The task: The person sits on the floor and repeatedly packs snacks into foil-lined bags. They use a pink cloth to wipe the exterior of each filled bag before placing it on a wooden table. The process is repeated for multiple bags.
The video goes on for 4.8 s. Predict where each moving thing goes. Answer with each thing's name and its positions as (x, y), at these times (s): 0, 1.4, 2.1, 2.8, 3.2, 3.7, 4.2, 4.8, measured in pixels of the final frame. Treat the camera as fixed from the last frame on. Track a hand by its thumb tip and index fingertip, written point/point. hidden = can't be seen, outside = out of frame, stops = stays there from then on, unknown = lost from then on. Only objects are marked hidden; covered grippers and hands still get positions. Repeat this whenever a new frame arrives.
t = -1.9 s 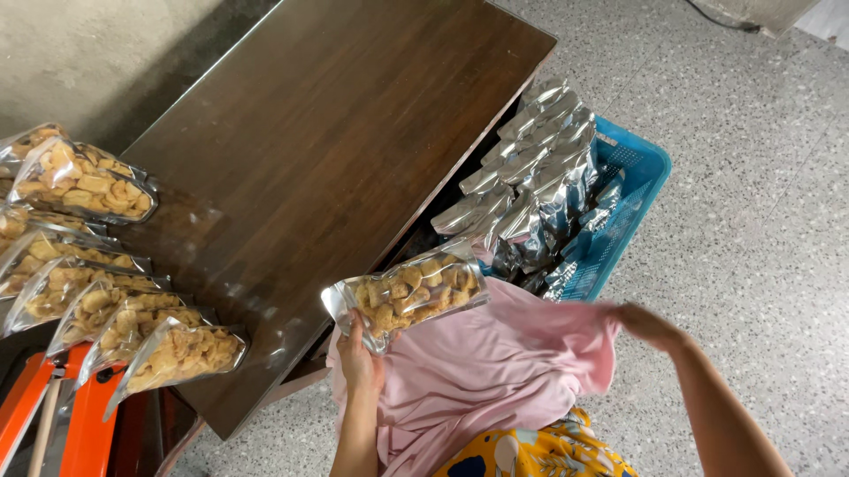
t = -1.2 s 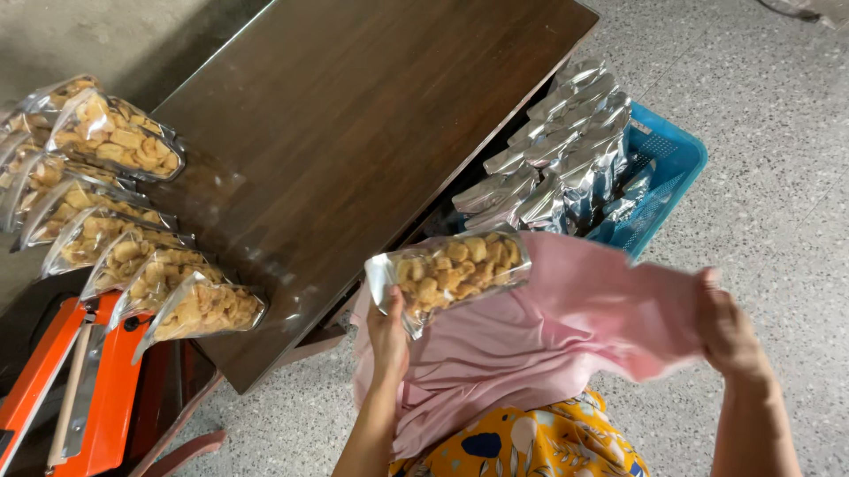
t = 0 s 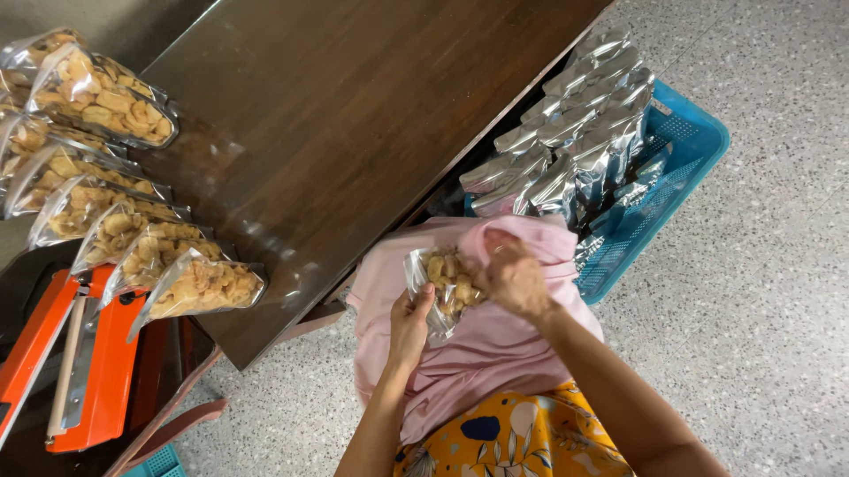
pink cloth: (478, 338) (473, 337) (471, 334) (475, 331) (475, 339) (476, 324) (480, 331) (492, 307)
foil-backed snack bag: (458, 281) (461, 263) (469, 263) (472, 267) (469, 278) (451, 271) (475, 267) (467, 293)
left hand: (429, 287)/(441, 292) (437, 269)/(448, 264) (421, 275)/(437, 271) (433, 298)/(442, 295) (424, 298)/(435, 293) (421, 297)/(428, 295) (428, 291)/(438, 294) (444, 338)/(447, 324)
right hand: (473, 258)/(483, 257) (480, 324)/(499, 331) (499, 315)/(508, 293) (492, 341)/(508, 328) (529, 233)/(525, 236) (507, 323)/(509, 321) (571, 224)/(552, 219) (454, 319)/(462, 311)

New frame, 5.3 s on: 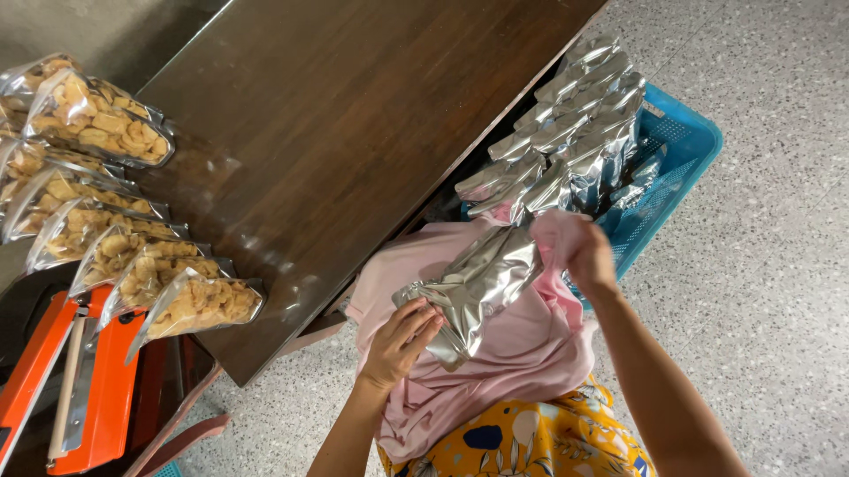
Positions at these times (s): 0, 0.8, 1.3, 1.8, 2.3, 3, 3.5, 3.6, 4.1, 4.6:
foil-backed snack bag: (475, 288) (472, 285) (468, 328) (463, 316) (459, 307) (459, 299) (447, 314) stops
left hand: (435, 326)/(441, 318) (439, 322)/(444, 313) (511, 273)/(525, 273) (482, 254)/(481, 249) (477, 248)/(478, 241) (466, 240)/(468, 234) (440, 255)/(440, 247) (437, 251)/(434, 244) (469, 244)/(436, 239) (471, 249)/(439, 240)
right hand: (568, 223)/(549, 233) (537, 221)/(525, 236) (567, 310)/(555, 304) (529, 295)/(534, 299) (527, 301)/(526, 304) (522, 286)/(532, 293) (497, 281)/(513, 288) (517, 288)/(528, 289) (518, 266)/(508, 257) (496, 271)/(487, 245)

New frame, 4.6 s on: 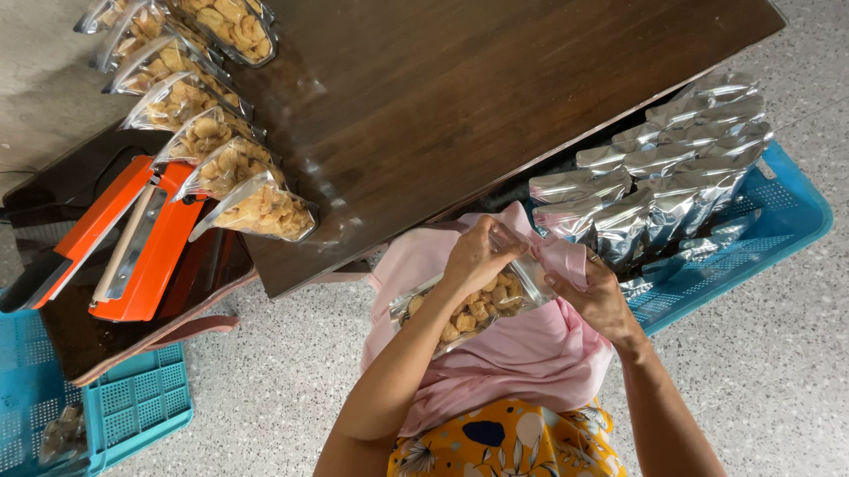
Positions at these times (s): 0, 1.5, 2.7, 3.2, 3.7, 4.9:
pink cloth: (504, 344) (499, 347) (469, 327) (470, 307) (456, 315) (456, 315)
foil-backed snack bag: (480, 299) (479, 304) (281, 69) (233, 64) (222, 45) (224, 57)
foil-backed snack bag: (621, 228) (621, 228) (621, 228) (621, 228) (621, 228) (654, 269)
left hand: (528, 250)/(497, 231) (498, 233)/(498, 231) (225, 42)/(237, 31) (182, 47)/(183, 35) (212, 40)/(200, 7) (503, 287)/(509, 270)
right hand: (548, 280)/(548, 251) (515, 258)/(519, 251) (571, 292)/(577, 293) (568, 279)/(573, 284) (539, 267)/(543, 274) (651, 279)/(650, 276)

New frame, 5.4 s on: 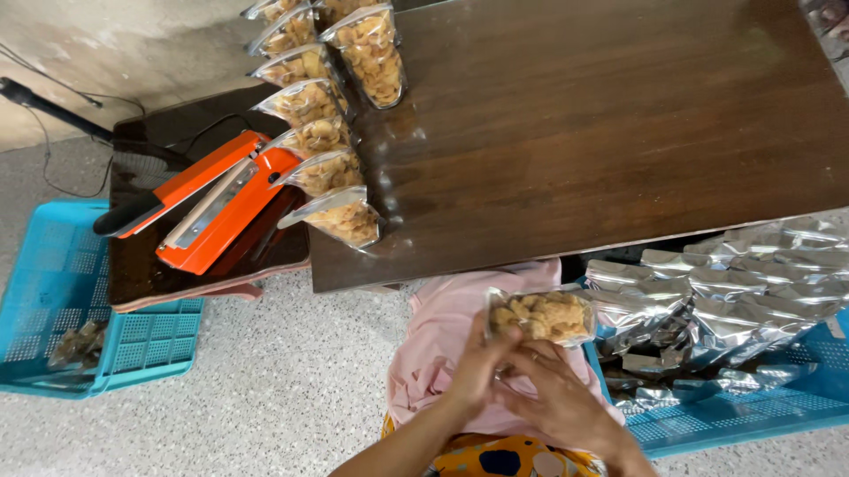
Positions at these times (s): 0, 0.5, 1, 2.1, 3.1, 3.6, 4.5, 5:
pink cloth: (458, 358) (458, 358) (497, 377) (589, 370) (490, 361) (510, 354) (494, 354) (493, 368)
foil-backed snack bag: (541, 318) (472, 312) (468, 308) (498, 289) (481, 303) (508, 289) (495, 292) (513, 301)
left hand: (519, 333)/(501, 303) (417, 312)/(425, 302) (411, 300)/(422, 298) (446, 279)/(456, 274) (458, 303)/(461, 303) (455, 292)/(462, 282) (458, 298)/(462, 292) (465, 302)/(463, 306)
right hand: (518, 391)/(516, 362) (555, 347)/(553, 347) (606, 346)/(611, 340) outside/(832, 394) (492, 299)/(499, 287) (604, 333)/(589, 310) (533, 329)/(531, 315) (582, 286)/(585, 305)

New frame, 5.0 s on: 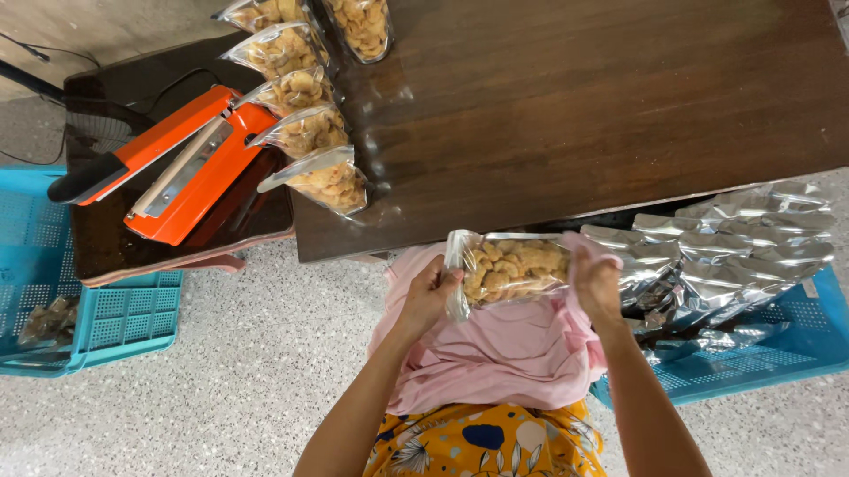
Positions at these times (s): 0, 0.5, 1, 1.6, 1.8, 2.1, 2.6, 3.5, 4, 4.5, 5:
pink cloth: (491, 338) (518, 319) (504, 343) (500, 336) (506, 341) (539, 319) (500, 352) (502, 343) (500, 349) stops
foil-backed snack bag: (511, 269) (480, 284) (491, 284) (465, 294) (483, 298) (489, 332) (502, 308) (500, 296) (493, 302) stops
left hand: (460, 272)/(458, 276) (456, 308)/(461, 306) (445, 307)/(453, 301) (443, 309)/(450, 301) (458, 303)/(463, 301) (514, 306)/(532, 292) (530, 253)/(530, 248) (530, 242)/(528, 239) (523, 246)/(523, 239) (520, 248)/(520, 243) (515, 245)/(517, 240)
right hand: (577, 251)/(580, 271) (526, 321)/(510, 293) (570, 242)/(560, 264) (503, 258)/(497, 249) (563, 249)/(550, 266) (640, 309)/(616, 293) (567, 299)/(561, 291) (545, 260)/(567, 272) (548, 286)/(556, 294) (552, 306)/(562, 316) (532, 264)/(553, 277)

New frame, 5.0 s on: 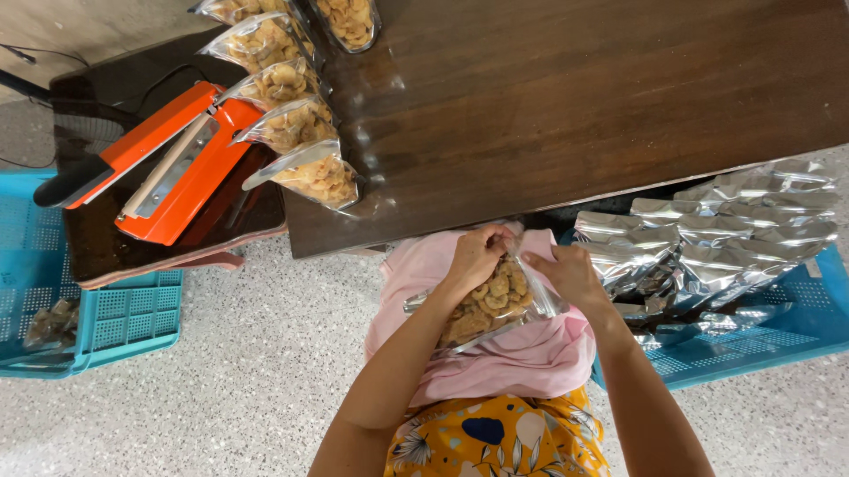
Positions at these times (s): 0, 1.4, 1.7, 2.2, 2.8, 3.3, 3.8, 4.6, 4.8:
pink cloth: (494, 347) (502, 350) (501, 350) (500, 353) (501, 350) (498, 340) (481, 327) (490, 331) (490, 331)
foil-backed snack bag: (491, 301) (494, 302) (495, 303) (500, 303) (498, 303) (475, 298) (370, 21) (368, 51) (370, 8)
left hand: (508, 242)/(509, 237) (535, 259)/(525, 237) (522, 247)/(522, 238) (530, 244)/(526, 249) (536, 252)/(534, 246) (493, 250)/(496, 250) (331, 1)/outside (408, 38)/(421, 11) (526, 222)/(535, 205)
right hand: (526, 261)/(548, 272) (538, 265)/(549, 250) (537, 258)/(545, 248) (537, 256)/(536, 254) (567, 317)/(579, 315) (573, 281)/(590, 279) (535, 300)/(538, 313) (567, 279)/(575, 271) (600, 261)/(597, 253)

